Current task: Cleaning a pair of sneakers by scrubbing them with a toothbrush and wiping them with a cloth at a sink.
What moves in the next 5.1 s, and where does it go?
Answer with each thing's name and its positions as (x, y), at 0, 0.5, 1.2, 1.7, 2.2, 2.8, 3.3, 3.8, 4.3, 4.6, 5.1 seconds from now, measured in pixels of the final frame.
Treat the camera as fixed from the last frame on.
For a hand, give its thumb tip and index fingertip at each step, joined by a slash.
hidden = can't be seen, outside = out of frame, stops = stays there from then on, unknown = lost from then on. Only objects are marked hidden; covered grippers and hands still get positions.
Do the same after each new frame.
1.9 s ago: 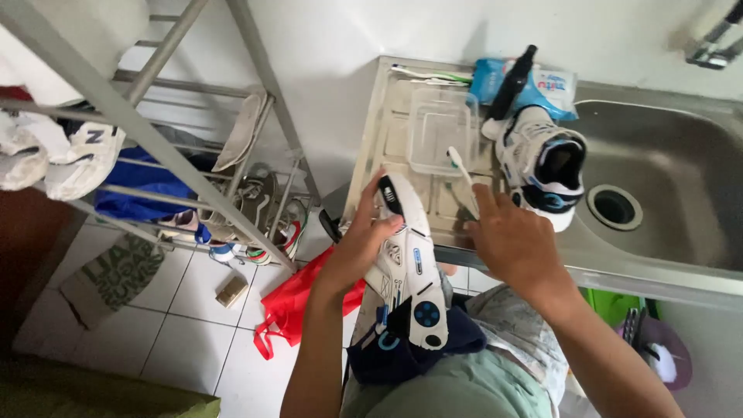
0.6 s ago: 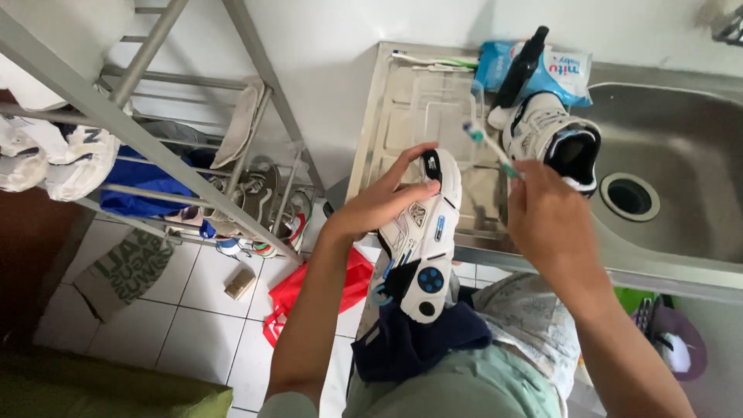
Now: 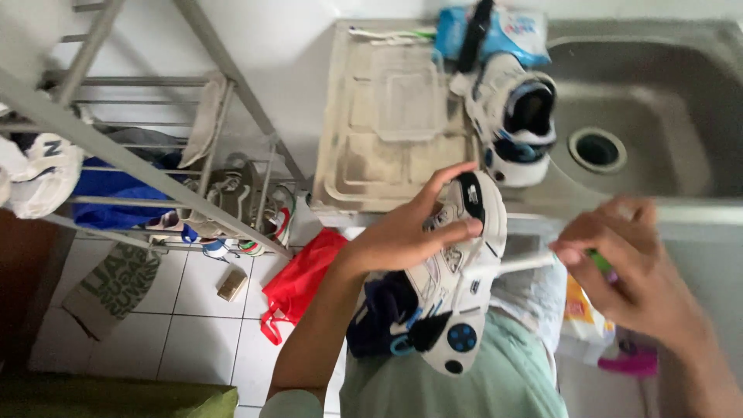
white sneaker with black and blue trim: (455, 273) (480, 340) (473, 325) (475, 325) (453, 204) (462, 171) (461, 170) (462, 172) (458, 169) (460, 181) (473, 176)
white and green toothbrush: (541, 260) (555, 289) (545, 281) (537, 315) (537, 202) (518, 203) (520, 202) (539, 186) (558, 177) (531, 200) (552, 196)
left hand: (479, 225)/(478, 168) (501, 296)/(504, 249) (494, 267)/(487, 221) (435, 328)/(467, 272) (401, 191)/(457, 162) (415, 201)/(420, 153) (424, 151)/(440, 171) (426, 151)/(459, 159) (406, 205)/(413, 150) (421, 159)/(445, 169) (442, 160)/(460, 149)
right hand: (566, 253)/(559, 255) (563, 261)/(576, 274) (562, 253)/(570, 263) (554, 282)/(559, 297) (562, 183)/(564, 191) (549, 179)/(556, 187) (564, 181)/(566, 183) (589, 168)/(589, 164) (603, 155)/(611, 153) (567, 185)/(621, 159) (600, 184)/(657, 148)

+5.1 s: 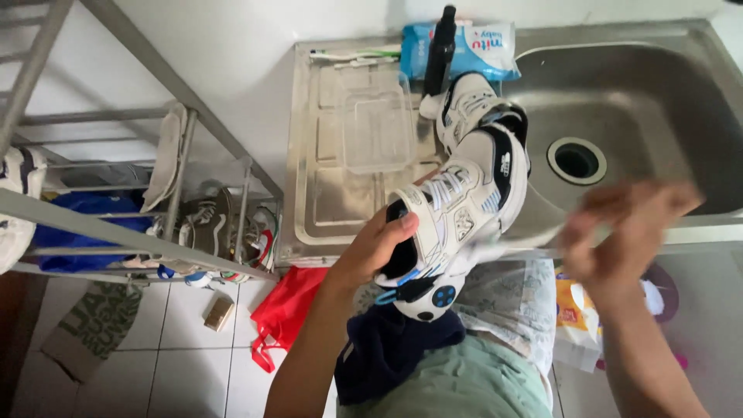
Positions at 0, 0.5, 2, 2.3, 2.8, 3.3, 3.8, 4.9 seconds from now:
white sneaker with black and blue trim: (453, 224) (453, 221) (441, 215) (438, 215) (440, 203) (437, 202) (432, 203) (429, 197)
white and green toothbrush: (539, 240) (534, 239) (527, 249) (550, 210) (522, 232) (515, 239) (514, 248) (510, 242)
left hand: (417, 213)/(438, 191) (416, 209)/(436, 186) (392, 198)/(401, 198) (388, 204)/(395, 190) (396, 191)/(424, 180) (392, 188)/(384, 213) (389, 197)/(412, 150) (382, 186)/(421, 178)
right hand: (588, 224)/(645, 196) (569, 215)/(581, 220) (557, 226)/(565, 231) (587, 178)/(596, 186) (556, 199)/(562, 213) (550, 207)/(561, 221) (557, 212)/(567, 230) (545, 201)/(546, 209)

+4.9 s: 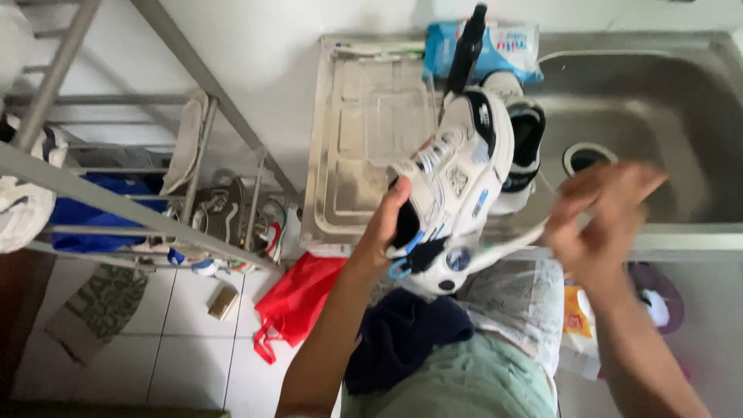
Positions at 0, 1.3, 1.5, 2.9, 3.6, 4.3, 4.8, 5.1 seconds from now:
white and green toothbrush: (529, 238) (523, 230) (530, 219) (515, 260) (537, 239) (534, 235) (536, 226) (531, 232)
left hand: (405, 177)/(441, 173) (401, 183)/(423, 187) (400, 186)/(423, 182) (395, 182)/(403, 184) (401, 178)/(446, 175) (404, 196)/(415, 185) (399, 191)/(405, 189) (404, 194)/(423, 187)
right hand: (567, 199)/(568, 206) (560, 195)/(562, 204) (568, 203)/(567, 202) (537, 239)/(547, 236) (584, 202)/(580, 211) (574, 205)/(572, 216) (572, 193)/(577, 207) (577, 202)/(574, 207)

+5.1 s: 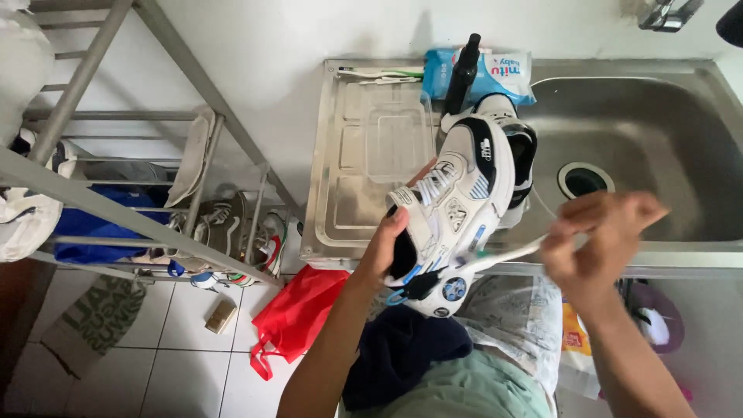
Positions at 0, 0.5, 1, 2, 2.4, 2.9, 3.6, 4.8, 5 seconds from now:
white sneaker with black and blue trim: (448, 217) (450, 221) (450, 221) (433, 203) (441, 206) (449, 215) (443, 214) (453, 228) (452, 232)
white and green toothbrush: (525, 250) (519, 254) (531, 243) (516, 275) (520, 295) (518, 303) (540, 290) (544, 316) (561, 302)
left hand: (403, 211)/(422, 204) (409, 205)/(436, 182) (414, 208)/(439, 186) (389, 192)/(434, 182) (389, 219)/(400, 197) (422, 215)/(408, 165) (414, 214)/(403, 167) (406, 221)/(448, 193) (407, 222)/(456, 198)
right hand: (568, 221)/(566, 225) (553, 225)/(558, 234) (568, 221)/(570, 230) (553, 246)/(551, 253) (554, 267)/(553, 271) (545, 274)/(547, 284) (569, 261)/(576, 279) (576, 293)/(570, 282) (600, 269)/(595, 287)

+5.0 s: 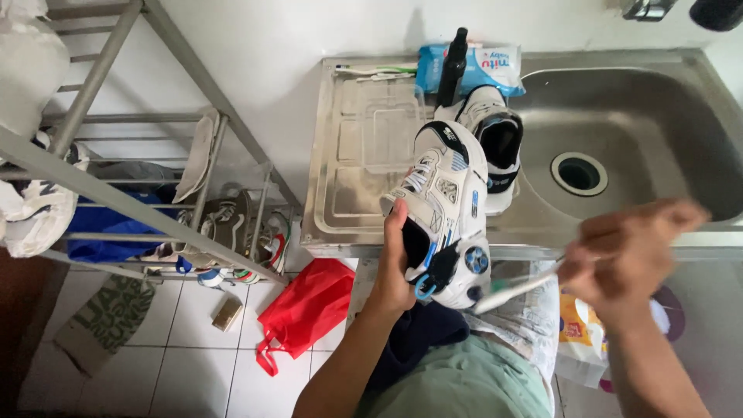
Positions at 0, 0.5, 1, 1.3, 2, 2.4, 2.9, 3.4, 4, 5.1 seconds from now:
white sneaker with black and blue trim: (441, 212) (438, 214) (432, 213) (453, 216) (444, 203) (435, 201) (434, 199) (445, 195) (444, 205) (463, 236)
white and green toothbrush: (546, 276) (563, 268) (574, 268) (586, 265) (535, 311) (553, 295) (555, 295) (526, 299) (543, 297) (550, 273)
left hand: (398, 203)/(445, 182) (383, 214)/(439, 192) (413, 310)/(380, 213) (411, 330)/(393, 213) (388, 216)/(400, 208) (382, 209)/(403, 193) (387, 212)/(395, 198) (413, 209)/(389, 162) (394, 205)/(439, 183) (405, 230)/(463, 213)
right hand: (579, 242)/(578, 262) (596, 226)/(606, 246) (627, 223)/(617, 239) (608, 230)/(612, 247) (578, 280)/(583, 307) (588, 273)/(609, 294) (582, 289)/(602, 282) (545, 287)/(560, 286) (577, 263)/(578, 275) (585, 233)/(589, 259)

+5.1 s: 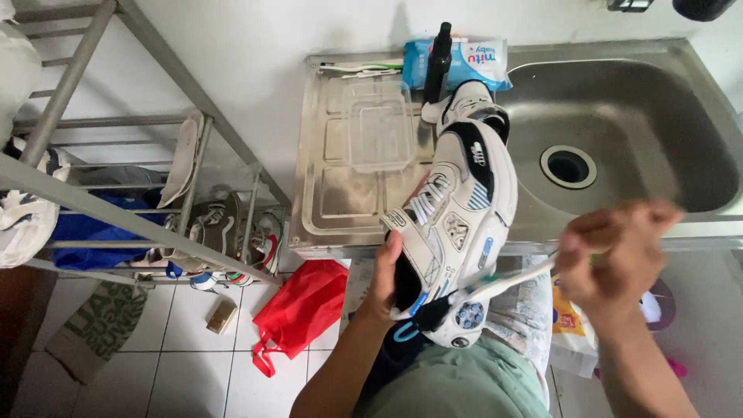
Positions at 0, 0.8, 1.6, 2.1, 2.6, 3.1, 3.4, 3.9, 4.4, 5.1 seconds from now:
white sneaker with black and blue trim: (453, 235) (462, 247) (461, 250) (465, 256) (408, 218) (326, 176) (332, 181) (344, 186) (366, 218) (464, 269)
white and green toothbrush: (540, 269) (561, 273) (552, 290) (592, 260) (529, 249) (384, 184) (382, 188) (413, 224) stops
navy blue cloth: (395, 355) (395, 355) (395, 355) (395, 355) (395, 355) (395, 355) (395, 355) (375, 349) (420, 366) (565, 331)
left hand: (394, 231)/(452, 211) (411, 257)/(436, 213) (399, 241)/(456, 233) (401, 239)/(461, 227) (353, 226)/(391, 206) (289, 203)/(315, 180) (293, 201)/(325, 175) (300, 199)/(329, 183) (316, 226)/(350, 199) (423, 280)/(428, 222)
right hand: (573, 230)/(578, 255) (617, 231)/(616, 252) (614, 242)/(613, 239) (639, 223)/(631, 241) (550, 238)/(558, 246) (422, 206)/(413, 186) (411, 205)/(407, 192) (411, 327)/(409, 310) (472, 362)/(474, 360) (543, 332)/(539, 281)

